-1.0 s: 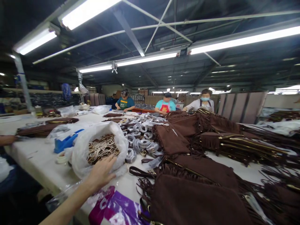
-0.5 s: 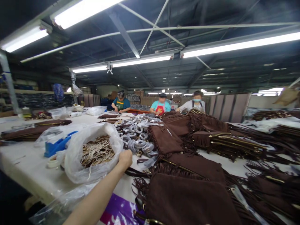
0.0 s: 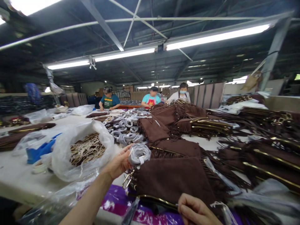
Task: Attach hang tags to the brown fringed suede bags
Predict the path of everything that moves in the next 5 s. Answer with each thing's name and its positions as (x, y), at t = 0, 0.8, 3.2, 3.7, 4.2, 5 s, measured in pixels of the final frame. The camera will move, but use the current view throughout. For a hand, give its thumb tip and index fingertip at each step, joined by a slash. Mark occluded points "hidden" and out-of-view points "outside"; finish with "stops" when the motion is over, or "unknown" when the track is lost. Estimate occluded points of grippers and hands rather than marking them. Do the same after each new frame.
coiled strap in plastic wrap with gold clasp: (140, 154) (142, 162) (145, 167) (145, 167) (145, 167) (168, 183)
brown fringed suede bag: (171, 180) (178, 178) (176, 177) (176, 177) (178, 176) (175, 177)
left hand: (133, 151)/(135, 145) (160, 173)/(162, 179) unknown
right hand: (178, 203)/(182, 215) (202, 208)/(202, 222) (212, 190)/(215, 201) (210, 192)/(207, 196) (206, 193)/(200, 190) (201, 192)/(199, 194)

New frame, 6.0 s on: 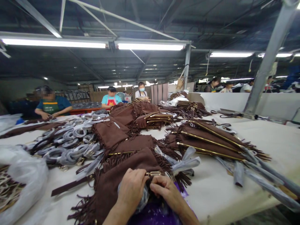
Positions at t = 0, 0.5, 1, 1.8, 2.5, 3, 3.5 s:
brown fringed suede bag: (127, 180) (126, 181) (125, 180) (121, 186) (118, 187) stops
left hand: (144, 176)/(146, 181) (147, 176)/(152, 174) (146, 175)/(151, 170) (149, 171)/(152, 179) (150, 182)/(152, 187) (148, 179)/(148, 185) (148, 181)/(149, 186)
right hand: (151, 187)/(156, 194) (151, 187)/(156, 194) (150, 185)/(156, 193) (161, 198)/(160, 197) (156, 178)/(154, 178) (153, 178)/(152, 181) (153, 179)/(151, 188)

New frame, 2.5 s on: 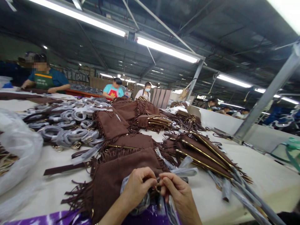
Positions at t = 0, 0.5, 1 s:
right hand: (163, 178)/(158, 178) (159, 178)/(154, 180) (156, 178)/(153, 186)

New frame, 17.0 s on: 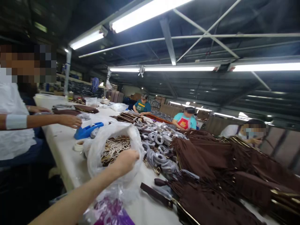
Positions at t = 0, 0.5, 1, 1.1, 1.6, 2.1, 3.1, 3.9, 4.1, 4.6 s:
brown fringed suede bag: (211, 205) (211, 205) (211, 205) (211, 205) (211, 205) outside outside outside outside outside
left hand: (134, 160)/(137, 164) (130, 154)/(130, 156) (195, 173)/(189, 171) (214, 190)/(207, 186) outside outside outside outside/(236, 222) outside outside

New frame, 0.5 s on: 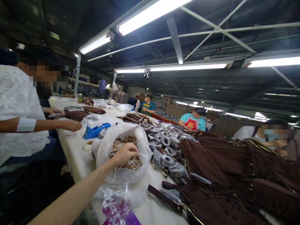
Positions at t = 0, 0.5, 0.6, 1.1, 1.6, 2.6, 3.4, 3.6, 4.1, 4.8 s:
brown fringed suede bag: (216, 205) (216, 205) (216, 205) (216, 205) outside outside outside outside outside outside
left hand: (137, 154)/(138, 156) (209, 178)/(202, 176) (232, 199)/(224, 194) outside outside outside outside outside outside outside

